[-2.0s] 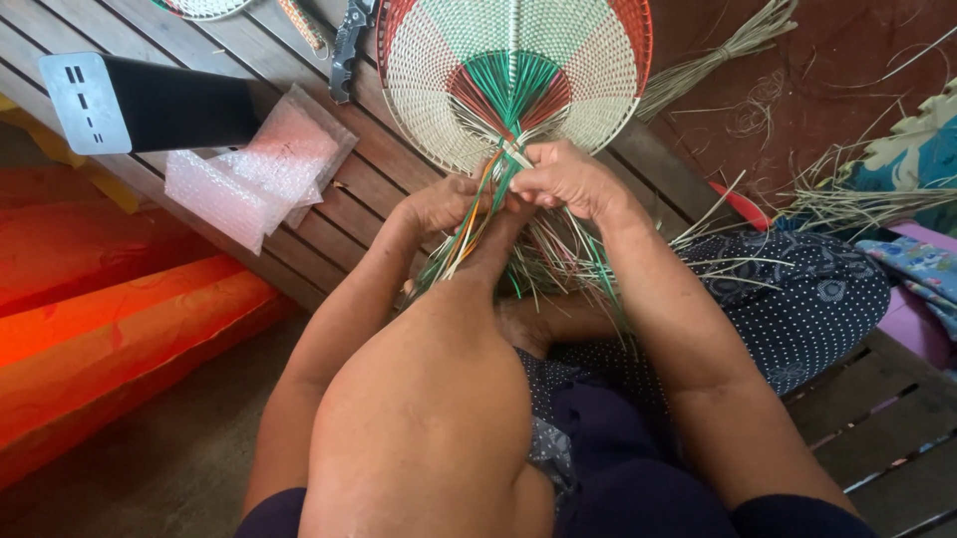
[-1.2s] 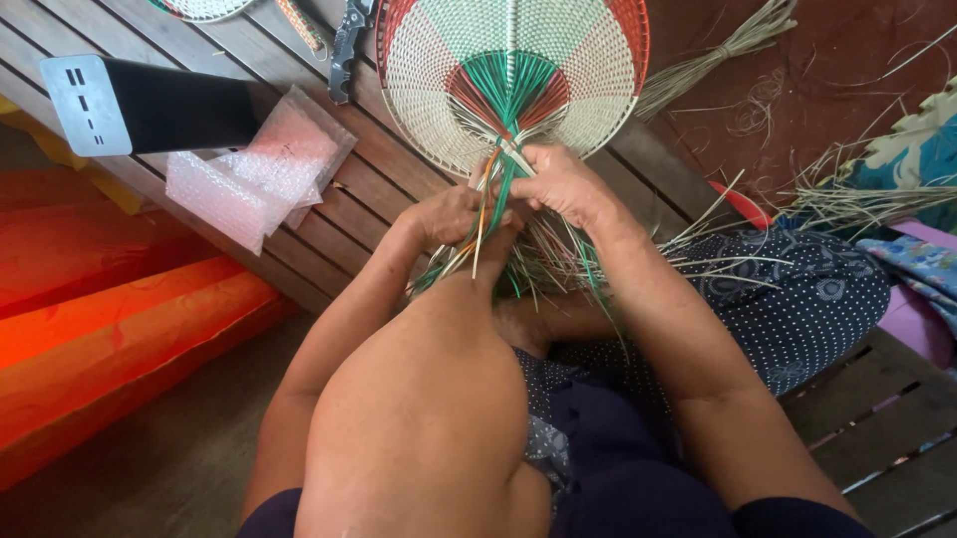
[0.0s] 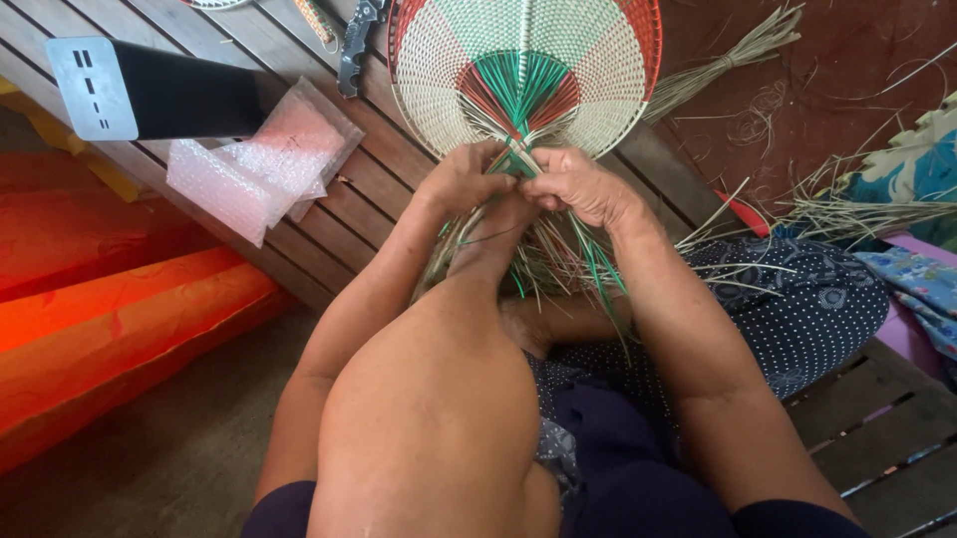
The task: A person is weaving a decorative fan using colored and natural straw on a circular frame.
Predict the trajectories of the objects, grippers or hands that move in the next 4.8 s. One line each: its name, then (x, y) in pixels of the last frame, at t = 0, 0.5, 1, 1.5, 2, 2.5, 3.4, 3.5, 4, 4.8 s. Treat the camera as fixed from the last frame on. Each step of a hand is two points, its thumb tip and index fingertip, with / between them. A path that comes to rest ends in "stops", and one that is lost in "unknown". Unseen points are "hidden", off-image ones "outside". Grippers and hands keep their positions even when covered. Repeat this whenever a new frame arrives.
left hand: (518, 182)/(518, 158) (524, 164)/(519, 176) (511, 155)/(516, 166) (517, 159)/(520, 157) (513, 160)/(517, 155) (513, 178)/(518, 171) (479, 192)/(482, 184) (472, 195)/(481, 190) (511, 155)/(505, 160) (495, 167)/(501, 165)
right hand: (520, 191)/(529, 181) (523, 192)/(521, 192) (547, 211)/(553, 224) (601, 237)/(598, 226) (519, 142)/(528, 149) (505, 165)/(518, 173) (505, 167)/(522, 158) (509, 168)/(519, 166) (507, 165)/(525, 152) (512, 171)/(523, 171)

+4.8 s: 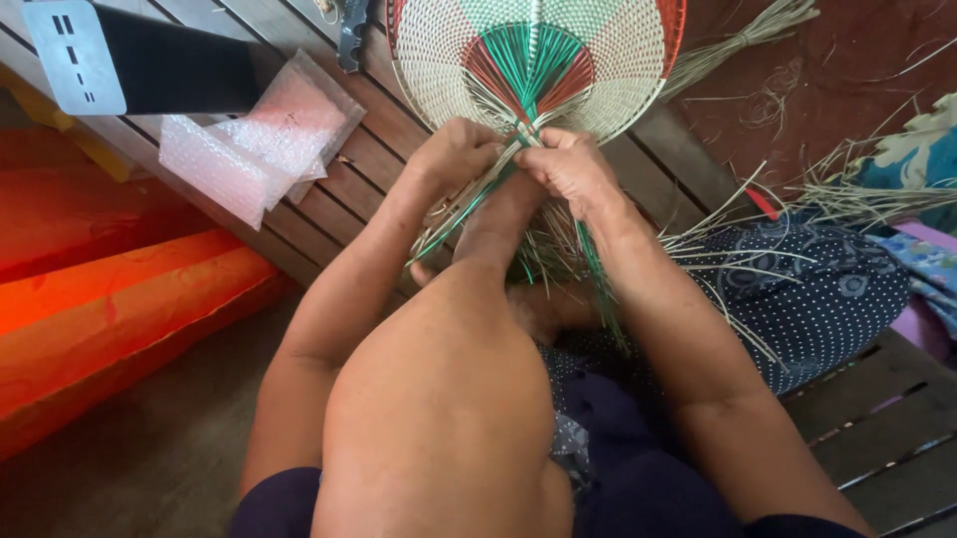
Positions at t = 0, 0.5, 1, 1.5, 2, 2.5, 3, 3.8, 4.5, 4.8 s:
left hand: (500, 152)/(505, 149) (508, 174)/(512, 187) (492, 175)/(487, 181) (519, 144)/(516, 147) (511, 155)/(516, 144) (505, 156)/(505, 162) (523, 150)/(518, 150) stops
right hand: (518, 156)/(530, 156) (517, 154)/(520, 152) (507, 152)/(518, 145) (514, 165)/(518, 147) (512, 164)/(523, 144) (519, 166)/(521, 156) (515, 171)/(518, 175) (643, 249)/(629, 226) (533, 159)/(527, 153) (534, 158)/(536, 156)

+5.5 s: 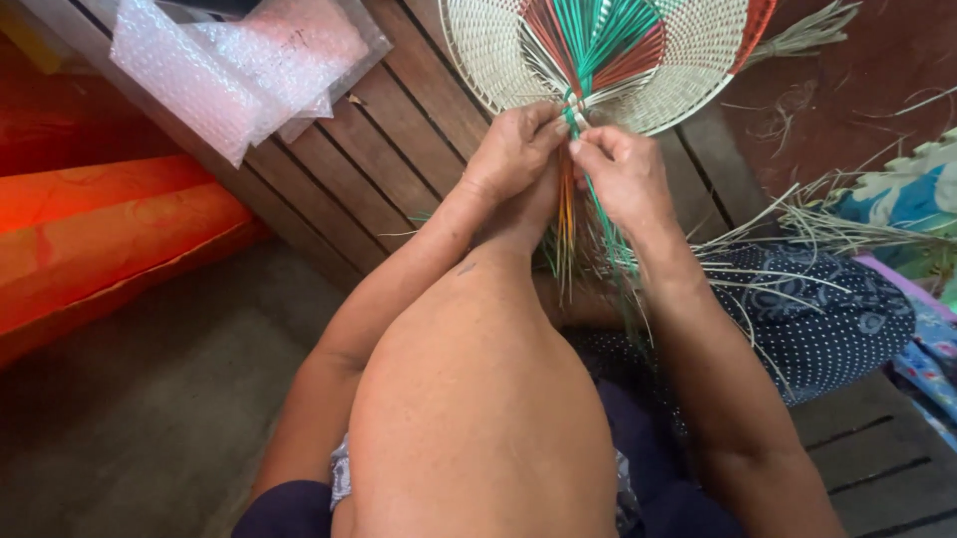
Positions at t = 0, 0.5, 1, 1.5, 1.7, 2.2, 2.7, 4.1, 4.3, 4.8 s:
left hand: (564, 128)/(572, 126) (573, 126)/(577, 133) (567, 112)/(537, 138) (570, 110)/(542, 137) (572, 108)/(539, 133) (574, 106)/(538, 128) (576, 108)/(548, 136) (570, 125)/(545, 140) (562, 116)/(554, 132) (558, 126)/(569, 134)
right hand: (577, 148)/(575, 146) (563, 98)/(555, 108) (575, 139)/(578, 111) (581, 165)/(576, 165) (579, 150)/(592, 171) (579, 127)/(578, 124) (603, 148)/(603, 157) (581, 110)/(583, 78) (556, 109)/(565, 95) (570, 135)/(572, 125)

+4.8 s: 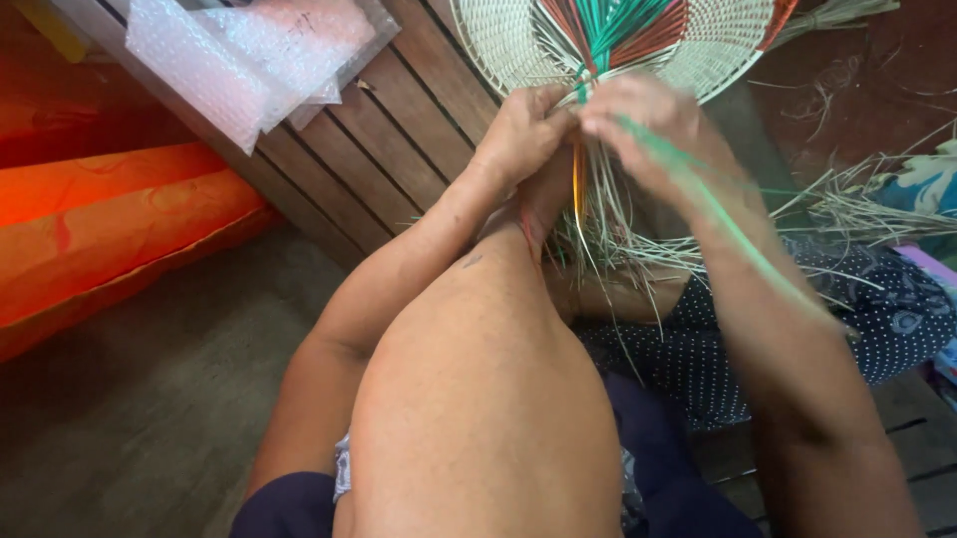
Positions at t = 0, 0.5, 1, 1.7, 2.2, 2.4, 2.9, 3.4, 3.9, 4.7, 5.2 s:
round woven straw fan with loose strand ends: (606, 28) (603, 33) (605, 25) (602, 37) (603, 30) (606, 33) (609, 18) (609, 24) (611, 10) stops
left hand: (575, 110)/(587, 119) (588, 99)/(560, 119) (591, 96)/(569, 118) (589, 103)/(589, 118) (591, 96)/(596, 106) (582, 109)/(581, 128) (583, 106)/(576, 127) (570, 129)/(575, 96) (457, 204)/(427, 203) (569, 107)/(565, 100) (553, 122)/(559, 118)
right hand: (585, 121)/(589, 110) (661, 143)/(624, 145) (606, 112)/(599, 105) (665, 156)/(652, 152) (569, 135)/(574, 96) (597, 140)/(586, 140) (593, 92)/(583, 106) (589, 126)/(596, 132) (568, 117)/(576, 113) (567, 120)/(568, 111) (558, 124)/(562, 115)

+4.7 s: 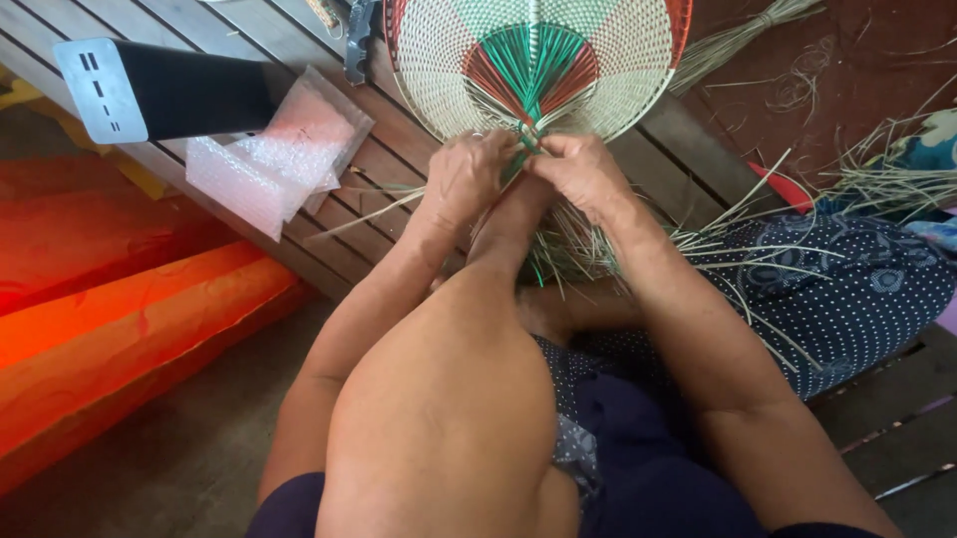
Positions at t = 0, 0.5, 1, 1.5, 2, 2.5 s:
left hand: (514, 152)/(513, 146) (507, 166)/(514, 162) (515, 190)/(521, 198) (535, 193)/(519, 155) (531, 153)/(525, 169) (524, 178)/(523, 150)

